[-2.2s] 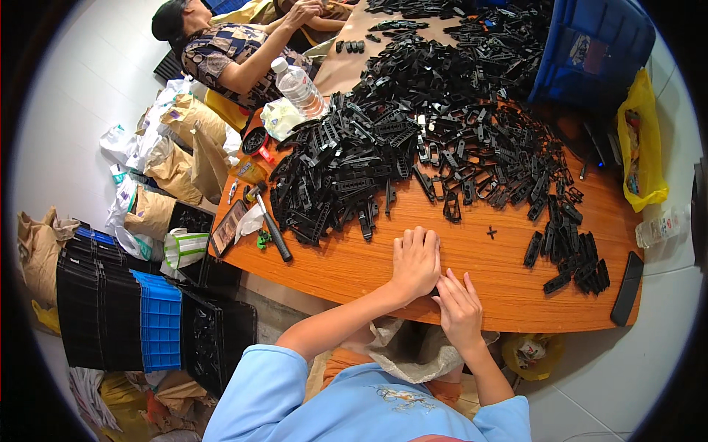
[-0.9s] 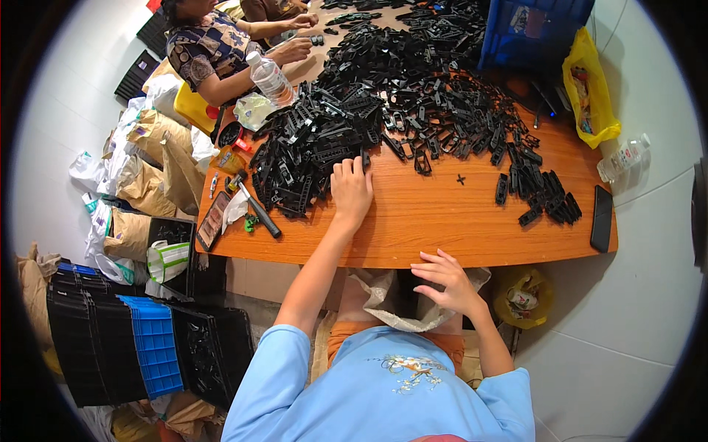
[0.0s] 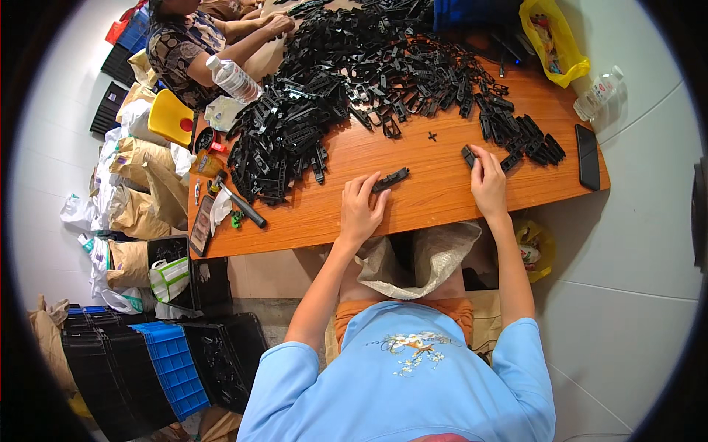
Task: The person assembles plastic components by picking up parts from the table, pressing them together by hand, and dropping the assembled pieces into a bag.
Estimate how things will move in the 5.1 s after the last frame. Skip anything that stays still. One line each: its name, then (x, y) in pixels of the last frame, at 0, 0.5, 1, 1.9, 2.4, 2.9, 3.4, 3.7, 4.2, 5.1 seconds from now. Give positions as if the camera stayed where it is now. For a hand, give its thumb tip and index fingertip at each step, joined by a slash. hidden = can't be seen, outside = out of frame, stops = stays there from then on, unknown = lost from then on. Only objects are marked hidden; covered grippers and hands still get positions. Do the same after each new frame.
black plastic base strip: (389, 180) (416, 195) (405, 195) hidden hidden hidden hidden hidden hidden hidden
black plastic shell: (470, 157) (466, 172) (411, 191) (422, 196) (425, 197) (423, 200) (421, 198) (407, 234) hidden hidden
black plastic base strip: (361, 117) (361, 117) (361, 117) (361, 117) (361, 117) (361, 117) (361, 117) (361, 117) (365, 140) (384, 169)
left hand: (383, 191)/(378, 173) (404, 192)/(419, 176) (409, 199)/(408, 177) (419, 173)/(419, 162) (418, 177)/(417, 161) (411, 182)/(415, 162) (410, 175)/(412, 160) (379, 146)/(379, 132) (367, 161)/(370, 149) (385, 192)/(382, 185)
right hand: (474, 163)/(474, 149) (469, 179)/(472, 164) (427, 202)/(423, 184) (433, 206)/(425, 189) (433, 208)/(425, 190) (433, 210)/(422, 193) (431, 207)/(421, 190) (424, 243)/(416, 229) (422, 256)/(417, 242) (498, 164)/(512, 161)

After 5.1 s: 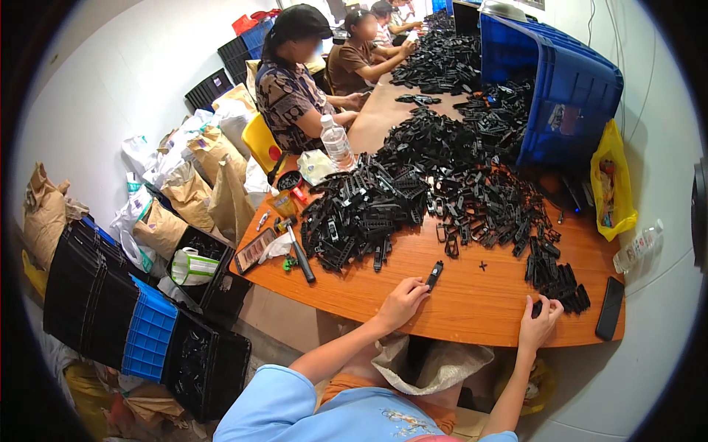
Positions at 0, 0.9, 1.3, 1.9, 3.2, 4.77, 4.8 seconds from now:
black plastic base strip: (434, 275) (441, 279) (436, 289) (431, 294) hidden hidden hidden
black plastic shell: (537, 308) (541, 311) (532, 296) (521, 294) (436, 301) stops
left hand: (426, 294)/(426, 287) (433, 291)/(445, 278) (432, 292)/(441, 273) (427, 302)/(433, 271) (443, 271)/(445, 267) (443, 278)/(446, 268) (443, 279)/(446, 269)
right hand: (530, 299)/(542, 299) (541, 304)/(547, 299) (529, 297)/(539, 287) (518, 301)/(525, 289) (439, 310)/(438, 295) stops

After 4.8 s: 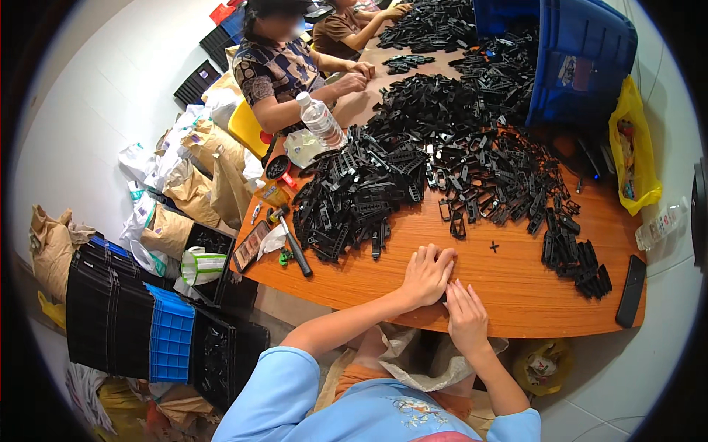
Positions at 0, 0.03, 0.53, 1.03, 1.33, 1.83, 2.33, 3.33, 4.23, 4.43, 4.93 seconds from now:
black plastic shell: (445, 296) (445, 297) (445, 298) (430, 320) hidden hidden hidden hidden hidden hidden hidden
black plastic base strip: hidden hidden hidden hidden hidden (440, 261) (463, 291) (458, 295) (472, 277) stops
black plastic base strip: hidden hidden hidden hidden hidden hidden (417, 272) (417, 272) (449, 304) (452, 298) (435, 295)
black plastic shell: hidden hidden hidden hidden hidden hidden hidden hidden (542, 244) (526, 265) (444, 297)
left hand: (449, 266)/(453, 254) (449, 267)/(453, 255) (451, 267)/(456, 252) (436, 258)/(434, 241) (397, 244)/(391, 230) (435, 276)/(436, 264) (443, 285)/(445, 279) (413, 287)/(407, 270) (450, 310)/(453, 292) (446, 309)/(451, 289) (436, 302)/(441, 271)
right hand: (448, 304)/(449, 287) (448, 305)/(448, 288) (449, 304)/(450, 287) (444, 331)/(444, 314) (432, 350)/(433, 332) (448, 319)/(450, 307) (467, 298)/(480, 278) (464, 296)/(468, 279) (539, 246)/(550, 243) (525, 265)/(532, 262) (456, 307)/(457, 290)

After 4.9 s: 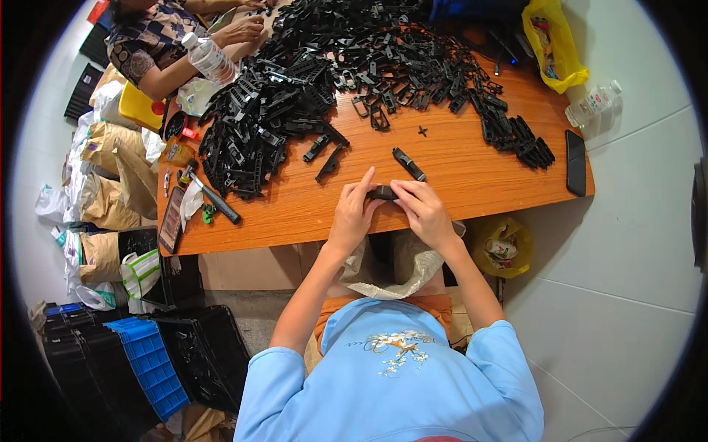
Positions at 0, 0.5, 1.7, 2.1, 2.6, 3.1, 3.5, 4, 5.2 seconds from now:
black plastic base strip: (408, 165) (408, 165) (408, 165) (408, 170) (404, 164) (391, 163) (383, 177) hidden hidden
black plastic shell: (386, 192) (389, 195) (387, 201) (386, 220) stops
black plastic shell: hidden hidden hidden hidden (472, 149) (404, 160) (399, 177) (397, 178) (402, 184)
left hand: (378, 203)/(373, 168) (380, 176)/(376, 163) (374, 176)/(371, 170) (393, 175)/(405, 159) (396, 173)/(400, 145) (397, 174)/(395, 137) (392, 186)/(386, 144) (390, 179)/(393, 157) (398, 155)/(396, 143)
right hand: (401, 201)/(397, 183) (400, 208)/(388, 190) (393, 214)/(388, 194) (439, 175)/(445, 152) (478, 136)/(470, 125) (408, 171)/(403, 149) (408, 186)/(402, 167) (408, 187)/(400, 170) (403, 191)/(402, 171)

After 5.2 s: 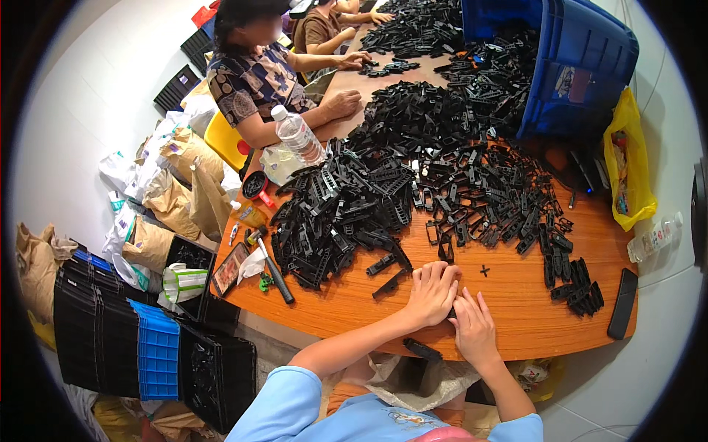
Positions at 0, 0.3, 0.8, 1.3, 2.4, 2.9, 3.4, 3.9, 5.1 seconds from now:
black plastic shell: (451, 312) (452, 318) (451, 297) (453, 298) (462, 315) (463, 317) (458, 313) stops
left hand: (456, 284)/(458, 271) (455, 288)/(457, 274) (426, 303)/(431, 274) (443, 303)/(441, 274) (463, 277)/(461, 273) (462, 284)/(462, 275) (467, 279)/(462, 271) (441, 313)/(452, 287) (461, 276)/(457, 266)
right hand: (450, 318)/(455, 301) (449, 325)/(454, 306) (457, 306)/(460, 290) (459, 308)/(462, 290) (462, 323)/(465, 304) (463, 325)/(465, 305) (462, 321)/(464, 302) stops

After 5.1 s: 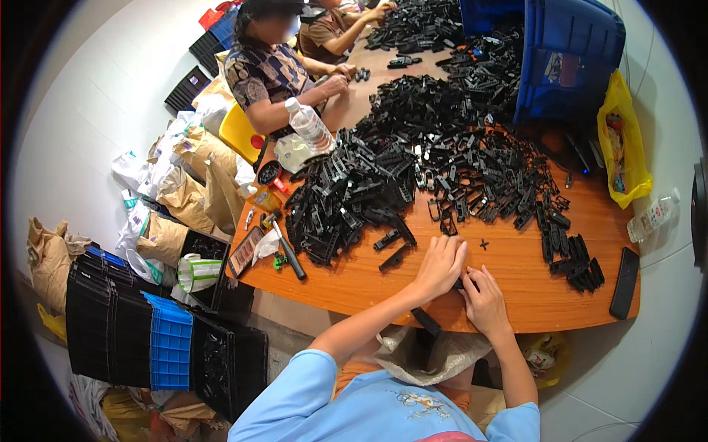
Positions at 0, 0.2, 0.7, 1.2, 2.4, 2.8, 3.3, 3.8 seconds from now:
black plastic shell: (459, 283) (458, 282) (458, 286) (462, 290) (458, 283) (421, 321) hidden hidden
black plastic base strip: (395, 259) (395, 259) (395, 259) (395, 259) (395, 259) (392, 256) (432, 279) (440, 285)
black plastic shell: hidden hidden (560, 263) (560, 263) (560, 263) (560, 263) (560, 263) (533, 275)
left hand: (462, 249)/(459, 241) (459, 249)/(458, 241) (459, 254)/(461, 240) (461, 258)/(465, 242) (460, 249)/(459, 240) (388, 269)/(385, 255) (417, 288)/(420, 276) (424, 292)/(428, 280)
right hand: (463, 290)/(463, 273) (461, 289)/(462, 271) (461, 292)/(460, 273) (464, 293)/(462, 276) (463, 290)/(461, 272) (444, 325)/(428, 307) (555, 283)/(560, 261) (525, 279)/(535, 269)

